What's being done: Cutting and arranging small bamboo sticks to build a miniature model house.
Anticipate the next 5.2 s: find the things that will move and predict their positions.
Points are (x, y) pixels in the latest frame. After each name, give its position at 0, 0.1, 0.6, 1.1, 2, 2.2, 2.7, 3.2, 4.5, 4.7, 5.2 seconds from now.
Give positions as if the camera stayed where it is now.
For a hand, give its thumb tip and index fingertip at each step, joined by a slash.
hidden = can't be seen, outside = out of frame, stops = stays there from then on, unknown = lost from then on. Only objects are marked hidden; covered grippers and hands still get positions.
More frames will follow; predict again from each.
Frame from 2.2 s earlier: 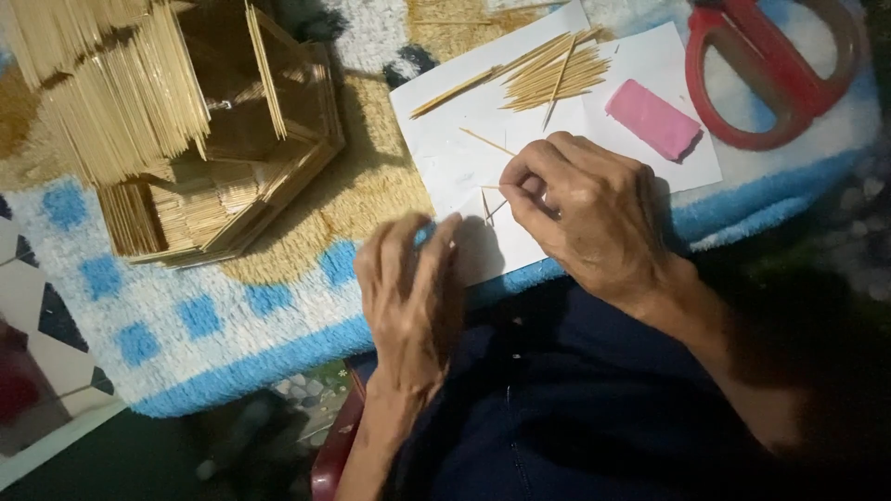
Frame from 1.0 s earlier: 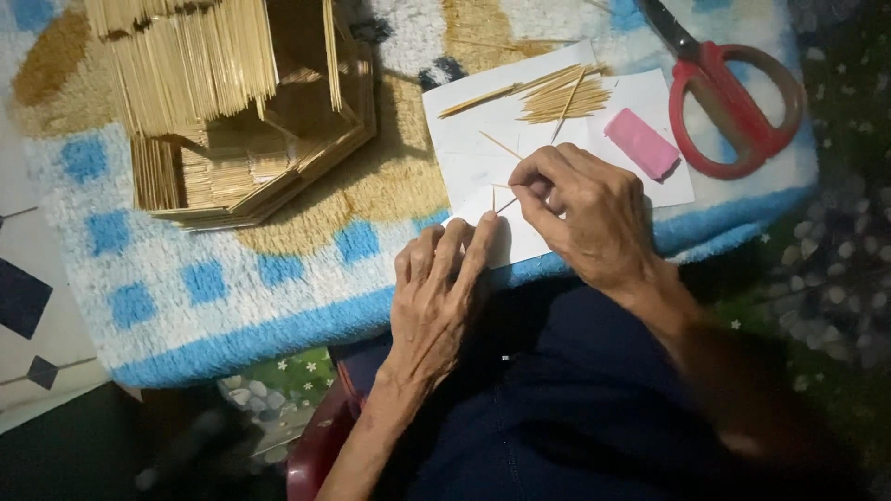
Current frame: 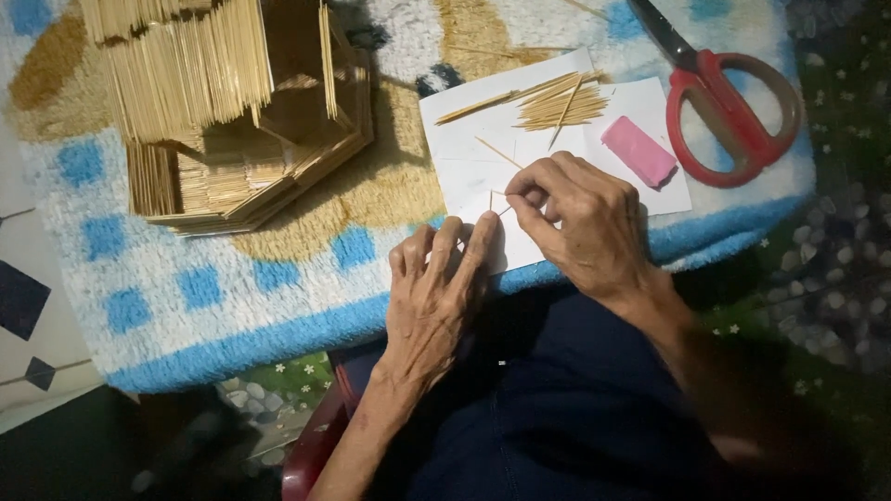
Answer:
right hand: (517, 190)/(515, 195) (515, 190)/(516, 193) (519, 184)/(519, 191) (542, 191)/(522, 182) (542, 224)/(504, 188) (541, 224)/(496, 192) (544, 223)/(494, 191) (553, 221)/(504, 189) (558, 223)/(536, 165) (556, 226)/(531, 172) (542, 233)/(510, 186)

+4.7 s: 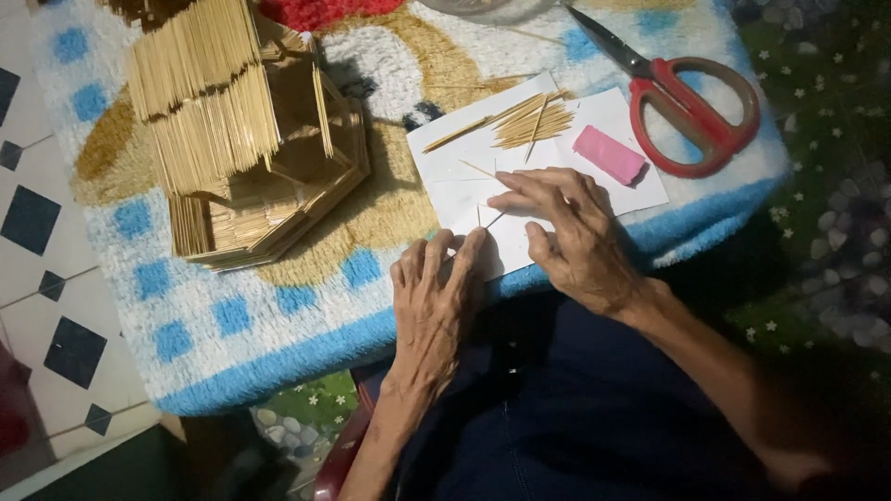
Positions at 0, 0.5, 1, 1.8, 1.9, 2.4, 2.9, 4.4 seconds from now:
left hand: (472, 265)/(479, 230) (474, 265)/(476, 233) (477, 267)/(478, 233) (476, 266)/(479, 231) (474, 265)/(478, 232) (474, 266)/(476, 232) (472, 271)/(474, 236) (411, 258)/(415, 229)
right hand: (528, 224)/(499, 180) (520, 233)/(484, 194) (515, 236)/(482, 198) (506, 239)/(486, 198) (505, 238)/(487, 195) (503, 239)/(482, 197) (510, 233)/(494, 191) (525, 154)/(514, 144)

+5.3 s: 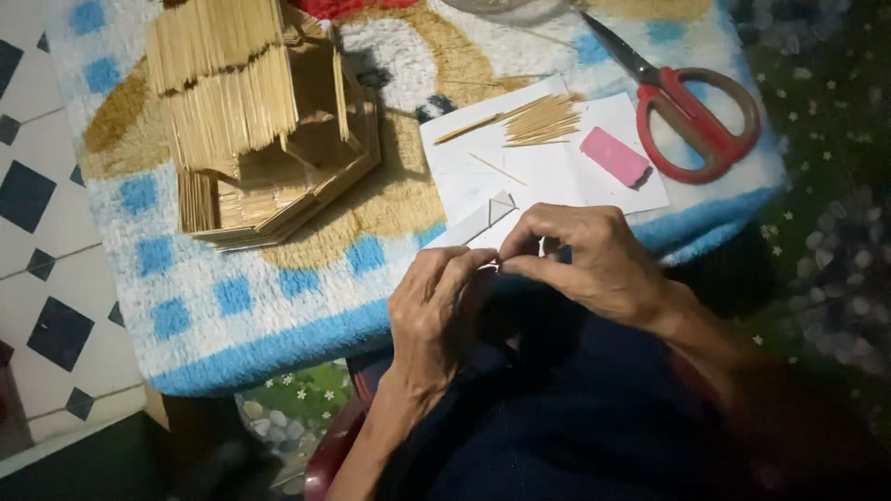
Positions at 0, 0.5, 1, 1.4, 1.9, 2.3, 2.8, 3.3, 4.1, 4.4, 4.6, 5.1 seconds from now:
thin bamboo toothpick: (497, 262) (504, 260) (499, 259) (499, 233) (501, 220) (492, 217) (491, 216) (489, 215) (484, 215) (488, 216) (495, 209) (527, 174)
left hand: (490, 268)/(495, 254) (478, 261)/(484, 260) (482, 257)/(482, 261) (473, 239)/(468, 232) (478, 261)/(488, 230) (478, 258)/(485, 228) (479, 256)/(483, 228) (476, 255)/(484, 227) (472, 260)/(480, 229) (475, 256)/(483, 228) (478, 257)/(483, 225) (493, 259)/(486, 219)
right hand: (501, 263)/(500, 256) (511, 256)/(513, 252) (508, 256)/(508, 256) (514, 241)/(514, 238) (517, 224)/(515, 222) (511, 221)/(509, 220) (507, 221)/(508, 221) (507, 220)/(505, 221) (507, 213)/(503, 216) (508, 214)/(506, 215) (519, 209)/(516, 208) (549, 182)/(551, 184)

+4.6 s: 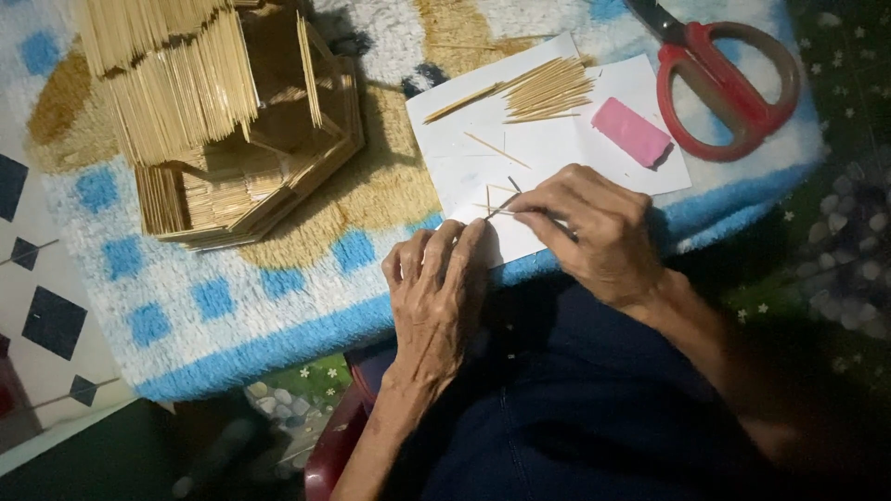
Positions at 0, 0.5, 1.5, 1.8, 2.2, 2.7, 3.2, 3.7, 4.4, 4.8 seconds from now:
thin bamboo toothpick: (493, 209) (528, 164) (518, 190) (534, 185) (535, 166) (538, 167) (538, 186) (531, 205) (509, 193) (503, 188)
left hand: (474, 257)/(479, 222) (492, 256)/(483, 214) (487, 253)/(486, 215) (487, 253)/(491, 211) (493, 256)/(489, 217) (496, 263)/(496, 216) (481, 264)/(494, 224) (475, 254)/(492, 218) (463, 255)/(481, 225) (475, 274)/(485, 224)
right hand: (520, 204)/(516, 204) (555, 171)/(557, 173) (513, 183)/(514, 186) (530, 177)/(532, 180) (541, 165)/(544, 166) (558, 168)/(558, 172) (558, 191)/(554, 188) (553, 211)/(544, 203) (536, 202)/(529, 196) (524, 201)/(521, 196)

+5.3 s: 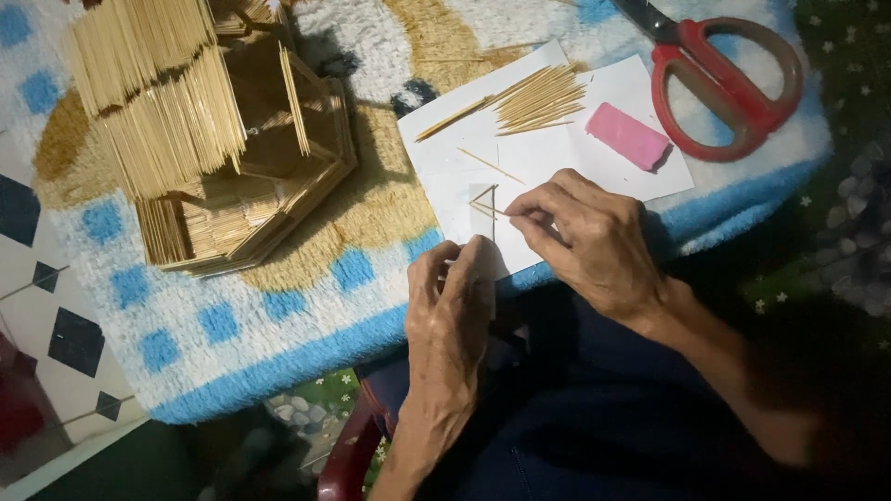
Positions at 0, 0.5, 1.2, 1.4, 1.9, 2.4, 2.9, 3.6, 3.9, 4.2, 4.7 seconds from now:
thin bamboo toothpick: (491, 209) (487, 211) (491, 215) (500, 222) (503, 274) (510, 326) outside hidden hidden hidden hidden
left hand: (476, 282)/(477, 245) (478, 274)/(474, 242) (477, 265)/(477, 236) (467, 264)/(464, 231) (483, 264)/(490, 277) (495, 323)/(504, 337) outside outside outside outside outside
right hand: (511, 214)/(511, 214) (509, 211)/(510, 215) (513, 217)/(514, 216) (518, 222)/(519, 223) (519, 264)/(515, 265) (517, 316)/(521, 324) outside outside outside outside outside

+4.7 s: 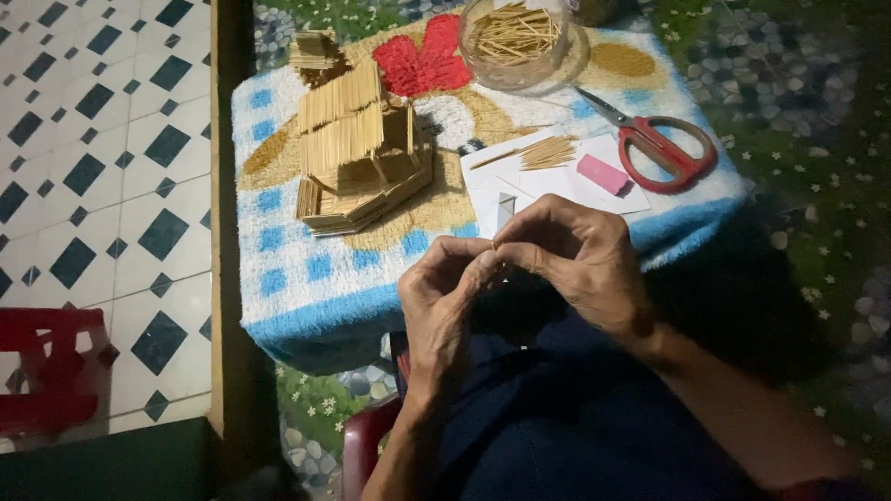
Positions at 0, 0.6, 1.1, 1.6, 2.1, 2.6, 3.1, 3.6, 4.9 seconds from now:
white paper strip: (504, 217) (504, 217) (525, 228) (528, 197) (528, 197) (528, 197) (519, 203) (522, 201) (509, 215)
thin bamboo toothpick: hidden hidden hidden (559, 199) (555, 194) (552, 189) (505, 203) stops
left hand: (496, 255)/(495, 252) (517, 255)/(514, 255) (522, 242)/(519, 245) (518, 225)/(517, 230) (525, 226)/(525, 229) (529, 227)/(525, 229) (532, 231)/(531, 236) (534, 233)/(530, 233) (462, 191)/(461, 195)
right hand: (496, 251)/(499, 238) (511, 242)/(514, 235) (535, 203)/(531, 196) (564, 183)/(562, 180) (560, 182)/(561, 182) (558, 178)/(562, 175) (537, 190)/(540, 190) (539, 199)/(552, 207) (530, 194)/(533, 187)

